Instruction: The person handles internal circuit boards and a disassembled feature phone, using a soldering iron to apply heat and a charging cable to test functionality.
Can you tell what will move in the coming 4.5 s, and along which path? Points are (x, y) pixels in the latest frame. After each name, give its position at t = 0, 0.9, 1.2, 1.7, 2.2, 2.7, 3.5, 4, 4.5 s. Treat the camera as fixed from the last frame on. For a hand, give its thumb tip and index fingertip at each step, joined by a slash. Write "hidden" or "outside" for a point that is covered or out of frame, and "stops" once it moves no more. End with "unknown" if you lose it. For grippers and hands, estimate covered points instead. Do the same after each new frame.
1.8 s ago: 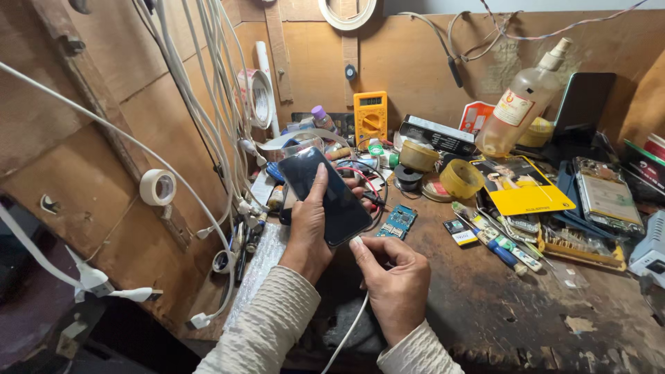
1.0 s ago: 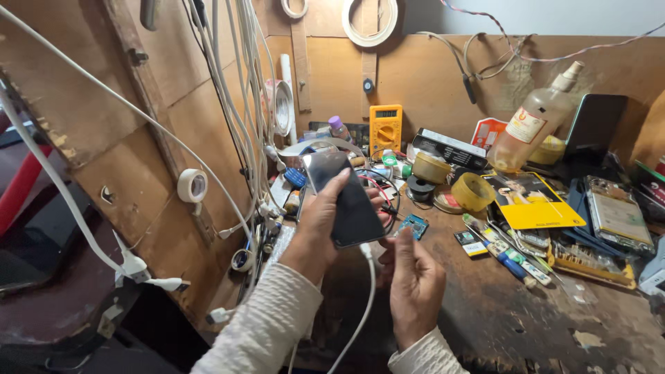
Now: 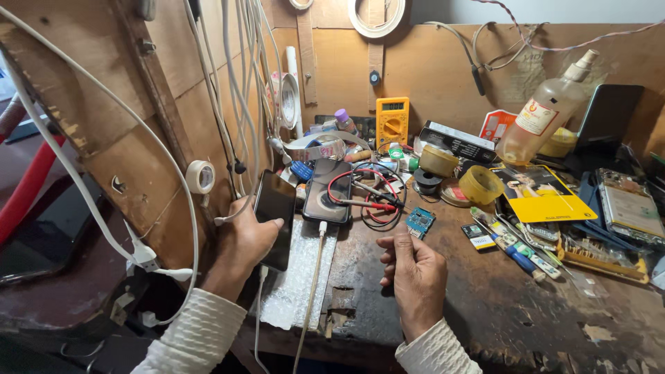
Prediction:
white charging cable: (258, 322) (259, 293) stops
white and green toothbrush: (528, 252) (528, 252) (528, 252) (528, 252) (528, 252) (528, 252) (528, 252) (528, 252) (500, 244)
left hand: (281, 220)/(270, 205) (290, 238)/(247, 193) (307, 248)/(265, 213) (409, 244)/(407, 201) (422, 246)/(408, 218) (414, 248)/(418, 217) (411, 246)/(416, 214) stops
right hand: (401, 229)/(380, 245) (395, 231)/(379, 246) (393, 231)/(377, 247) (408, 228)/(410, 224) (467, 231)/(467, 223) (494, 230)/(495, 224) (537, 227)/(539, 224) (533, 236)/(537, 231) (505, 261)/(515, 257)

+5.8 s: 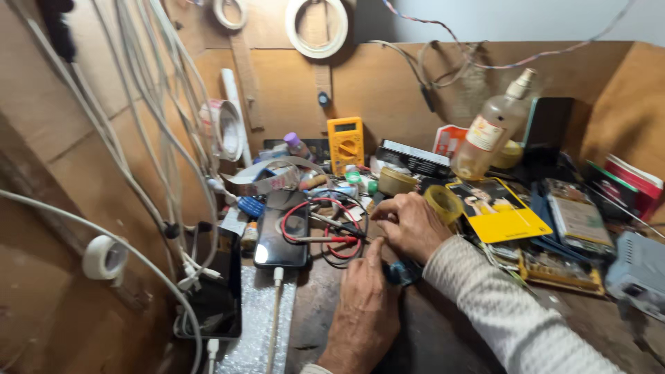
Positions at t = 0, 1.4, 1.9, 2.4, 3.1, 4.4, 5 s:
blue circuit board: (401, 272) (392, 280) (386, 284) (392, 282) stops
notched grey metal shield plate: hidden (415, 277) (400, 274) hidden hidden hidden (371, 261)
left hand: (398, 286)/(378, 239) (392, 297)/(364, 239) (401, 289)/(390, 260) (367, 265)/(371, 258) (366, 264)/(364, 257) (359, 266)/(359, 257) (361, 262)/(363, 255)
right hand: (380, 225)/(377, 217) (420, 267)/(417, 264) (411, 261)/(406, 260) (400, 241)/(399, 238) (402, 280)/(412, 274) (403, 239)/(404, 234) (398, 234)/(396, 229)

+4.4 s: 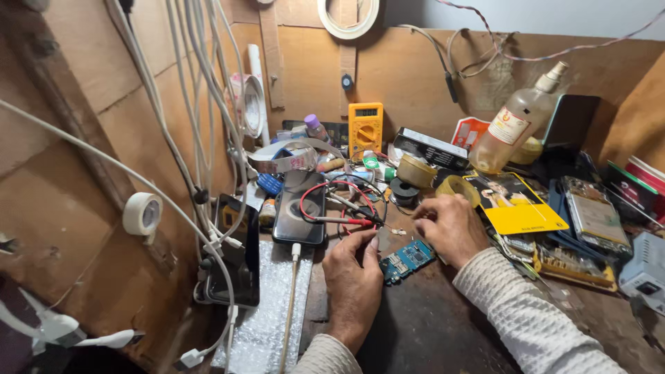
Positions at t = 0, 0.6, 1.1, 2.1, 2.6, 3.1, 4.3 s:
blue circuit board: (406, 261) (406, 261) (412, 257) (397, 251) (402, 253) (397, 236) (395, 226)
notched grey metal shield plate: hidden (386, 238) (441, 238) (427, 244) (428, 237) (460, 233) (399, 231)
left hand: (373, 242)/(373, 234) (376, 238)/(378, 232) (393, 247)/(387, 237) (363, 220)/(378, 222) (392, 229)/(389, 228) (389, 237)/(389, 235) (385, 251)/(386, 220)
right hand: (415, 222)/(416, 217) (412, 216)/(409, 211) (447, 229)/(442, 226) (428, 249)/(424, 234) (430, 230)/(424, 224) (466, 230)/(463, 214) (418, 229)/(415, 228)

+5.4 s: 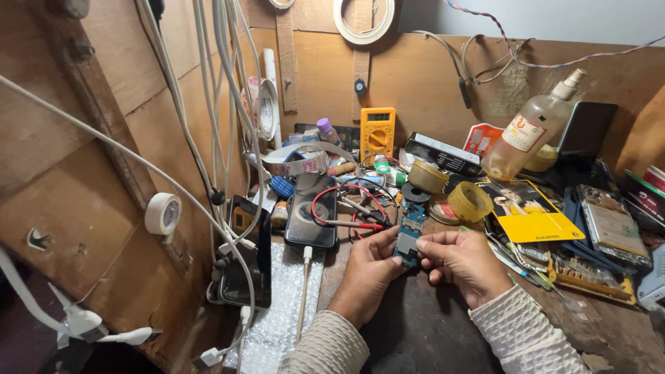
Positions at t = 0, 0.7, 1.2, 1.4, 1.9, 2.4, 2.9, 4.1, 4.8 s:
blue circuit board: (409, 234) (420, 243) (409, 235) (410, 238) (410, 236) (412, 236) (412, 239) (415, 234) (415, 234)
notched grey metal shield plate: (407, 244) (436, 239) (431, 260) stops
small white tube with yellow and blue label: hidden hidden hidden hidden (494, 246) (494, 246) (484, 257) (485, 268) (485, 268)
white feature phone housing: hidden hidden hidden hidden hidden hidden hidden (540, 252) (530, 218)
yellow printed card: (531, 212) (531, 212) (531, 212) (531, 212) (531, 212) (531, 212) (531, 212) (531, 212) (538, 192)
left hand: (400, 261)/(402, 227) (401, 259)/(399, 228) (393, 251)/(394, 225) (393, 250)/(394, 225) (394, 250)/(398, 227) (391, 252)/(399, 229) (393, 254)/(401, 231) (403, 247)/(405, 236) (398, 250)/(402, 240)
right hand: (425, 243)/(422, 246) (449, 240)/(447, 244) (491, 257)/(499, 260) (500, 271)/(517, 270) (492, 278)/(497, 268) (518, 271)/(516, 262) (497, 273)/(494, 260) (535, 261)/(543, 255) (558, 221)/(566, 218)

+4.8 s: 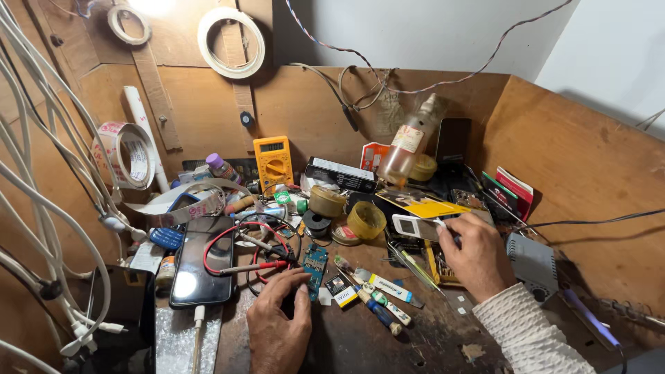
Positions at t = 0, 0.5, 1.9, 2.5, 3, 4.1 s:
white feature phone housing: (420, 228) (428, 243) (418, 276) (411, 276) (415, 279) (415, 279)
yellow printed card: (421, 204) (416, 220) stops
left hand: (302, 288)/(306, 275) (302, 287)/(304, 275) (309, 289)/(302, 270) (325, 306)/(319, 280) (327, 304)/(323, 285) (316, 308)/(306, 272)
right hand: (440, 228)/(447, 223) (449, 238)/(452, 236) (418, 296)/(432, 278) (413, 302)/(427, 283) (410, 305)/(422, 283) (393, 328)/(399, 304)

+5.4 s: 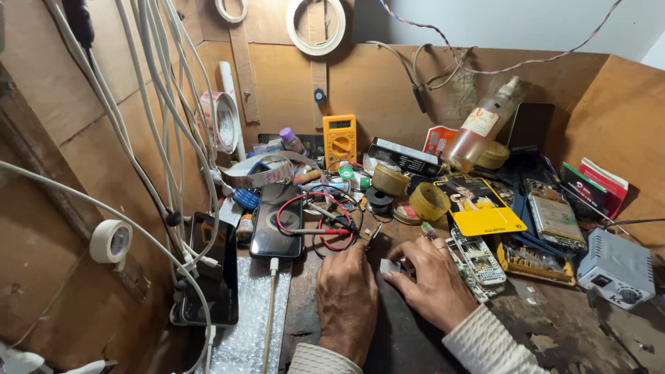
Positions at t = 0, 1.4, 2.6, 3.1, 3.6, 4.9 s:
blue circuit board: (372, 238) (382, 251) (386, 244) (384, 227) (380, 220) (366, 218)
notched grey metal shield plate: (390, 268) (403, 291) stops
small silver metal shield: hidden (407, 262) (412, 229) (415, 222) (403, 231) (403, 208)
left hand: (364, 258)/(363, 251) (385, 270)/(365, 242) (387, 263)/(363, 245) (380, 241)/(380, 231) (376, 247)/(377, 225) (361, 221)/(353, 219)
right hand: (390, 274)/(394, 260) (412, 268)/(419, 254) (412, 235)/(415, 217) (418, 231)/(419, 211) (409, 233)/(406, 221) (408, 215)/(407, 197)

